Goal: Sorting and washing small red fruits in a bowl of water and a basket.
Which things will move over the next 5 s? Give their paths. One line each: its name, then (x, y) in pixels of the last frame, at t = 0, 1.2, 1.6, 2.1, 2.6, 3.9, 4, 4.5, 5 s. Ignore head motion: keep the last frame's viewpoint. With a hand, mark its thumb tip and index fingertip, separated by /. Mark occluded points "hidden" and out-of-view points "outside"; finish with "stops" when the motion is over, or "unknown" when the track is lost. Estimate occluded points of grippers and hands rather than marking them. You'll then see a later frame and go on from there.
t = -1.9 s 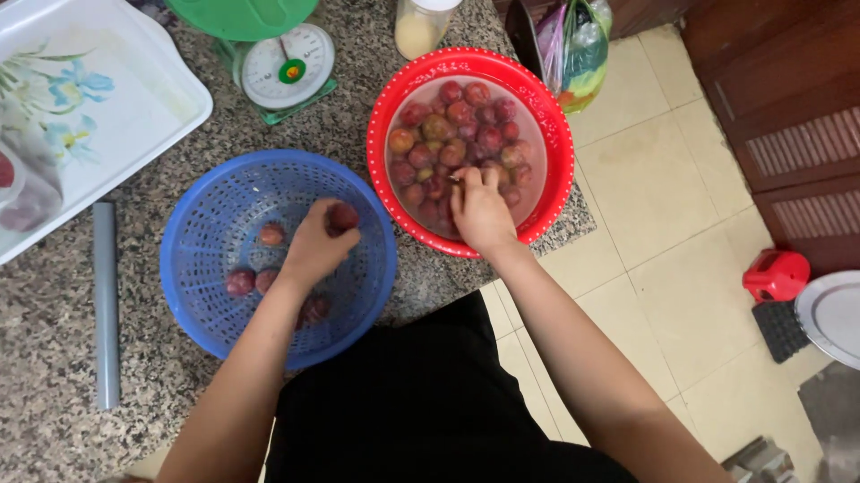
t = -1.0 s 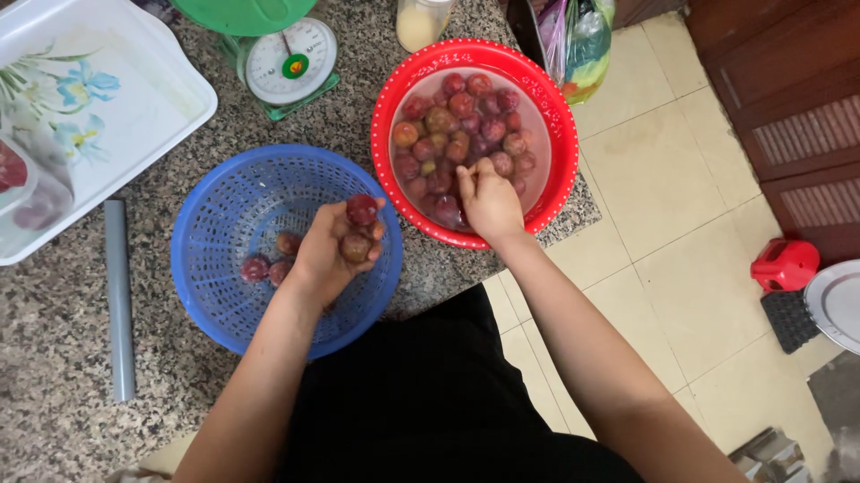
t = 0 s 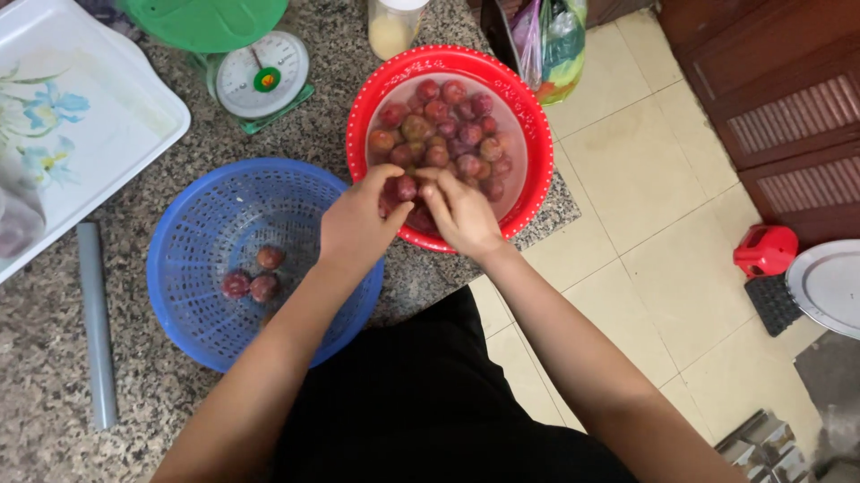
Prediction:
dark red plum: (403, 189) (348, 237) (343, 231) (348, 226) (347, 227) hidden hidden hidden hidden
left hand: (411, 209)/(395, 175) (347, 230)/(354, 223) (354, 244)/(349, 213) (358, 226)/(358, 221) (360, 230)/(356, 225) (417, 177)/(411, 148) (423, 172)/(419, 158) (420, 184)/(411, 181) (420, 191)/(410, 183)
right hand: (427, 188)/(421, 171) (440, 174)/(447, 180) (442, 196)/(447, 172) (439, 190)/(447, 181) (437, 181)/(444, 180) (436, 189)/(437, 163) (433, 190)/(438, 160) (428, 202)/(439, 165) (425, 209)/(444, 178)

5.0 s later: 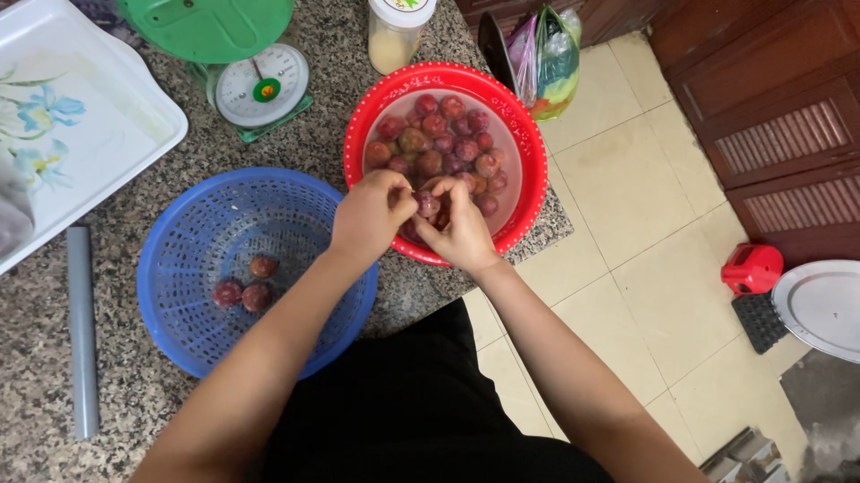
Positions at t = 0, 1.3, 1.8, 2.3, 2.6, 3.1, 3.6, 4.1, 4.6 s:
brownish orange plum: hidden (283, 255) (295, 257) (301, 263) (305, 265) (301, 262) stops
left hand: (412, 203)/(403, 195) (298, 263)/(286, 245) (309, 264)/(300, 247) (314, 269)/(307, 252) (317, 273)/(311, 255) (314, 268)/(308, 251) (323, 256)/(313, 249) (328, 253)/(319, 247) (323, 259)/(314, 255)
right hand: (417, 221)/(437, 190) (434, 207)/(427, 173) (440, 212)/(441, 168) (434, 206)/(440, 165) (435, 195)/(436, 179) (416, 206)/(422, 192) (409, 189)/(422, 207) (445, 184)/(458, 154) (442, 178)/(467, 153)

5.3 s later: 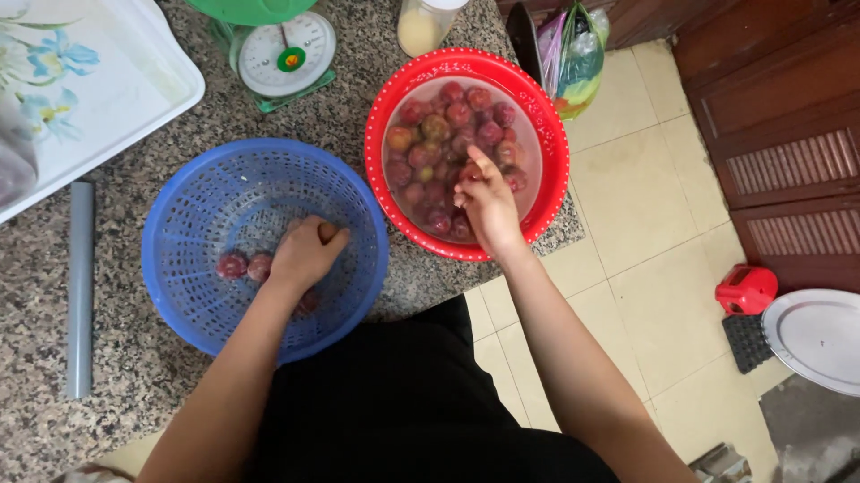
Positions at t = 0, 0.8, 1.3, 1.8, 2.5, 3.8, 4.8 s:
brownish orange plum: (327, 232) (331, 234) (332, 234) (331, 234) (331, 234) (414, 196) hidden
left hand: (345, 232)/(327, 237) (349, 237)/(326, 230) (350, 237)/(327, 231) (349, 238)/(326, 229) (349, 239)/(327, 233) (419, 212)/(407, 178) (303, 224)/(301, 205)
right hand: (467, 182)/(469, 148) (486, 172)/(473, 159) (480, 177)/(463, 150) (475, 193)/(460, 154) (459, 185)/(465, 168) (427, 217)/(427, 184) (454, 186)/(458, 170)

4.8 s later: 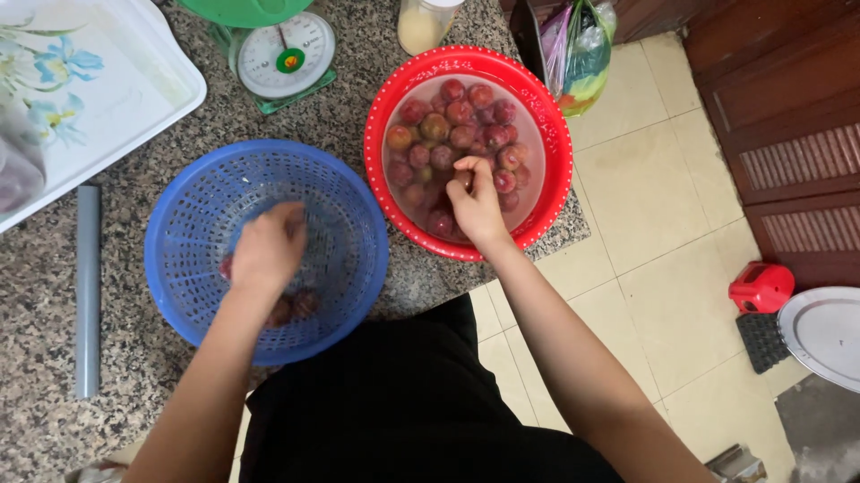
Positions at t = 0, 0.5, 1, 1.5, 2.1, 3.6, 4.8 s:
orange red plum: hidden (273, 247) (276, 237) (316, 223) (372, 202) hidden hidden
purplish red plum: (228, 267) (228, 267) (228, 267) (228, 267) (228, 267) hidden (317, 239)
left hand: (301, 222)/(299, 203) (272, 303)/(277, 260) (302, 268)/(283, 247) (313, 200)/(320, 221) (354, 185)/(383, 201) (283, 245)/(283, 247) (322, 211)/(338, 225)
right hand: (453, 183)/(457, 167) (431, 171)/(440, 184) (438, 183)/(446, 166) (447, 171)/(439, 171) (417, 206)/(420, 178) (430, 179)/(445, 175) (442, 162)/(437, 171)

